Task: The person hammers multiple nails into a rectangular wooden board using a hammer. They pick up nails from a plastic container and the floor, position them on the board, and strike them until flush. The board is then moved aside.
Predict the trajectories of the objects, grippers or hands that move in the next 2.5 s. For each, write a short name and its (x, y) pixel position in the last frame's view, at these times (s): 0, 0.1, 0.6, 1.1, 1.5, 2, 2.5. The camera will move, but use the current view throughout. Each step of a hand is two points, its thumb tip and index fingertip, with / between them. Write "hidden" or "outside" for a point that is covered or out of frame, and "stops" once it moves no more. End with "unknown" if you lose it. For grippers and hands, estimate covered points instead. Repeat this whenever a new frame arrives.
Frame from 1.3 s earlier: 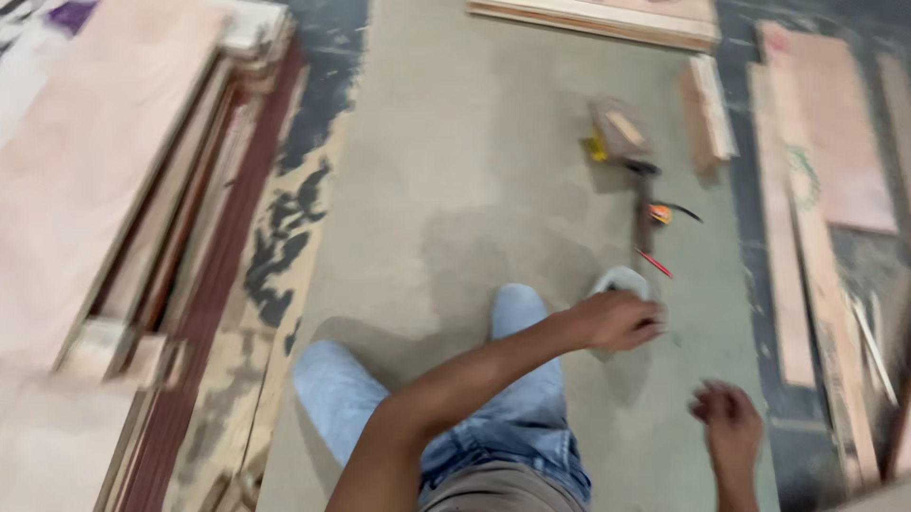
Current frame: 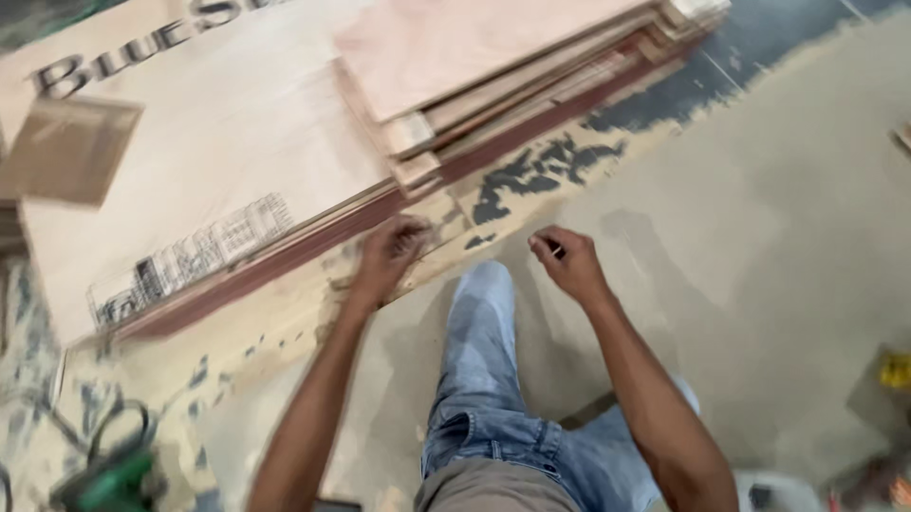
small bunch of nails: (406, 242) (454, 236) (557, 300) (580, 303) (598, 304) (620, 306) (598, 296)
left hand: (421, 243)/(421, 228) (470, 229)/(471, 234) (567, 290)/(570, 288) (655, 303)/(645, 307) (676, 314)/(662, 317) (664, 295)/(655, 296) (624, 279)/(625, 282)
right hand: (534, 241)/(535, 242) (529, 264)/(525, 256) (588, 335)/(592, 336) (649, 335)/(648, 337) (675, 330)/(672, 326) (646, 322)/(648, 317) (628, 308)/(626, 311)

